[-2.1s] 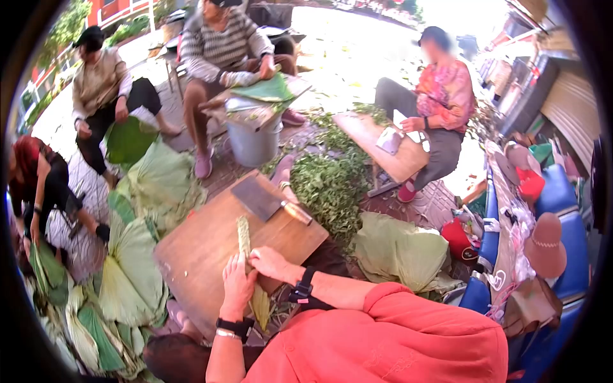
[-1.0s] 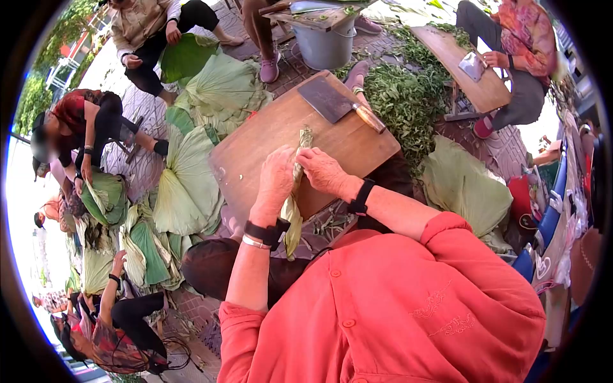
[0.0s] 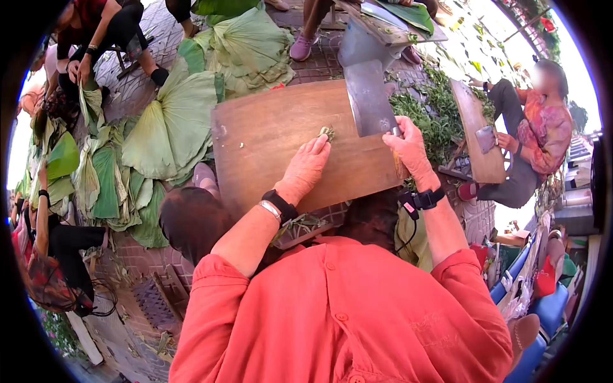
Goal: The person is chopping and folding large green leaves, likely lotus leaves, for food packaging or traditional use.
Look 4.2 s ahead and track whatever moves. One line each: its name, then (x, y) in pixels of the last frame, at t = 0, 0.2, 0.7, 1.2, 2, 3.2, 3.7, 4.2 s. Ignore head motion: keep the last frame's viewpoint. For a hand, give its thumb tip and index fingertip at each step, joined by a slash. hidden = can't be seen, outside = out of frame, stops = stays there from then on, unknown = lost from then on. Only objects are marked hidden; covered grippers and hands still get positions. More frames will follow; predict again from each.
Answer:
cleaver with wooden handle: (372, 105) (376, 110) (338, 135) (336, 137) (329, 130) (308, 117) (327, 135) (317, 115)
right hand: (385, 135)/(388, 124) (381, 138)/(385, 130) (365, 154)/(366, 151) (365, 154)/(364, 150) (355, 149)/(358, 145) (329, 132)/(334, 130) (348, 151)/(353, 148) (334, 130)/(341, 128)

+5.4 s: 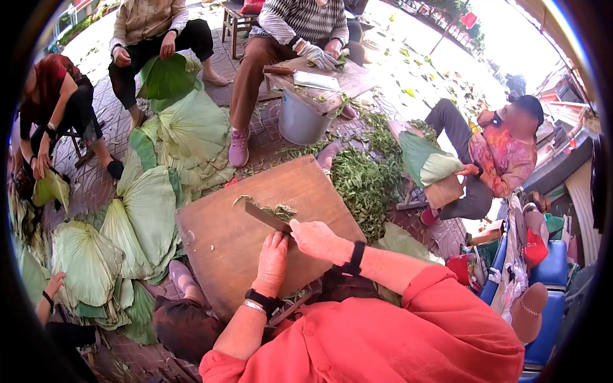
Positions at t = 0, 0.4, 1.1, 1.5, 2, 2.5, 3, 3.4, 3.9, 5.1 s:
cleaver with wooden handle: (269, 219) (277, 226) (280, 223) (283, 233) (276, 229) (258, 221) (291, 242) (259, 219) (286, 237) (257, 226)
rolled lotus leaf: (280, 245) (277, 246) (278, 246) (278, 248) (276, 253) (274, 255) (276, 252) (275, 251) (275, 251) (272, 257)
left hand: (283, 250)/(288, 237) (281, 252)/(284, 238) (281, 255)/(283, 241) (280, 255)/(283, 241) (280, 259)/(283, 243) (281, 257)/(285, 247) (279, 258)/(284, 246) (283, 259)/(285, 248) (279, 256)/(282, 242) (280, 264)/(282, 251)
right hand: (293, 234)/(299, 231) (304, 242)/(308, 238) (302, 239)/(308, 235) (309, 250)/(313, 246) (300, 246)/(305, 242) (282, 242)/(288, 238) (320, 261)/(321, 257) (283, 244)/(288, 239) (310, 253)/(315, 248) (279, 242)/(285, 238)

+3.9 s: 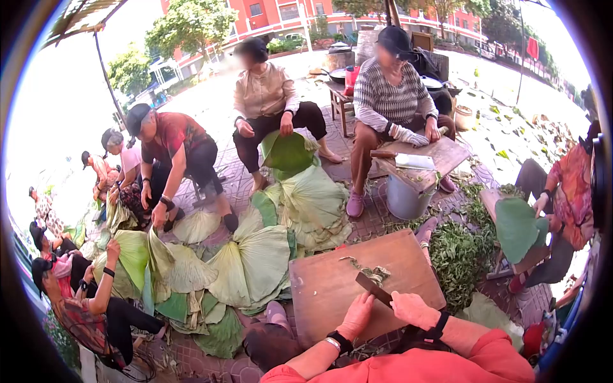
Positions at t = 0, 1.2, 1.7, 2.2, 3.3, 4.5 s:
cleaver with wooden handle: (375, 290) (355, 279) (367, 296) (368, 295) (350, 288) (384, 281)
rolled lotus leaf: (365, 302) (362, 306) (360, 309) (360, 309) stops
left hand: (367, 307)/(372, 296) (366, 313)/(371, 302) (363, 313)/(369, 303) (362, 315)/(367, 305) (362, 317)/(366, 307) (357, 318)/(365, 305)
right hand: (391, 305)/(397, 301) (369, 294)/(375, 291) (386, 312)/(391, 309) (386, 310)/(393, 308) (367, 305)/(373, 302) (397, 296)/(403, 295)

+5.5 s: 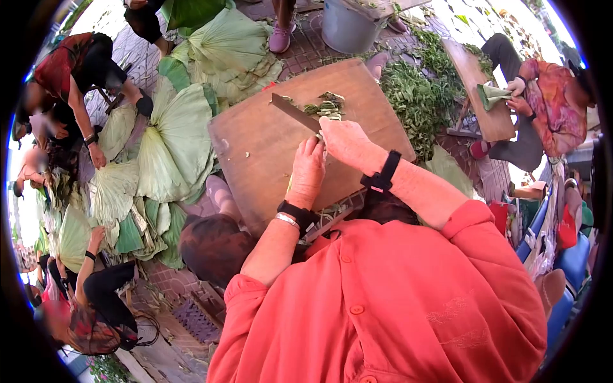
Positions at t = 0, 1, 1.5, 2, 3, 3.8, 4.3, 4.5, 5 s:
cleaver with wooden handle: (297, 114) (316, 122) (289, 117) (316, 142) (302, 134) (295, 136) (318, 135) (326, 140) (300, 124)
rolled lotus leaf: (306, 161) (305, 166) (300, 172) (298, 175) (297, 179) (297, 181) (311, 169) (314, 167) (303, 176)
left hand: (321, 157)/(324, 143) (317, 157)/(320, 146) (317, 159)/(321, 147) (316, 159)/(315, 148) (314, 160)/(315, 153) (314, 163)/(314, 158) (316, 170)/(316, 157) (320, 162)/(319, 150) (320, 166)/(321, 153)
right hand: (327, 134)/(330, 129) (341, 140)/(348, 136) (317, 136)/(323, 133) (345, 161)/(350, 158) (328, 150)/(334, 147) (322, 162)/(327, 158) (349, 164)/(350, 158) (355, 170)/(359, 162) (327, 151)/(333, 146)

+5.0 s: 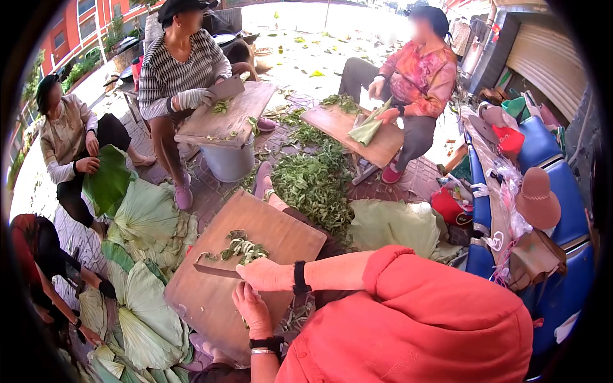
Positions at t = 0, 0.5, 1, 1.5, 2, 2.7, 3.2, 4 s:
cleaver with wooden handle: (218, 272) (229, 280) (235, 279) (221, 271) (227, 286) (239, 287) (227, 272) (231, 277)
left hand: (254, 292)/(248, 283) (251, 291)/(247, 284) (251, 294)/(246, 285) (252, 297)/(247, 287) (251, 296)/(247, 287) (249, 300)/(243, 290) stops
right hand: (249, 281)/(250, 275) (260, 287)/(262, 282) (271, 284)/(268, 279) (250, 279)/(251, 274) (257, 292)/(259, 287) (266, 289)/(269, 285) (250, 276)/(256, 270) (255, 280)/(258, 273)

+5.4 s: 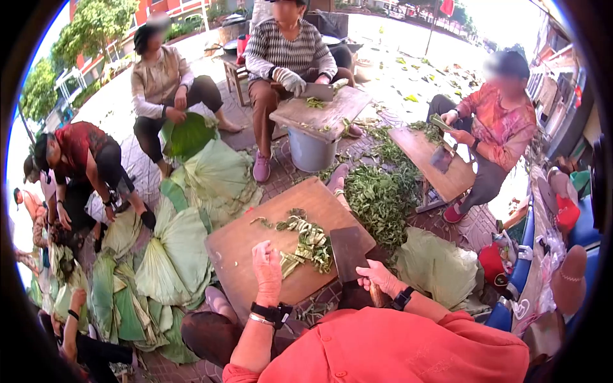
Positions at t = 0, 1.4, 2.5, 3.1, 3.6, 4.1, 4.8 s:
left hand: (275, 252)/(270, 243) (224, 198)/(227, 195) (203, 206)/(206, 205) unknown
right hand: (359, 269)/(358, 270) (370, 262)/(356, 273) (372, 265)/(360, 278) unknown

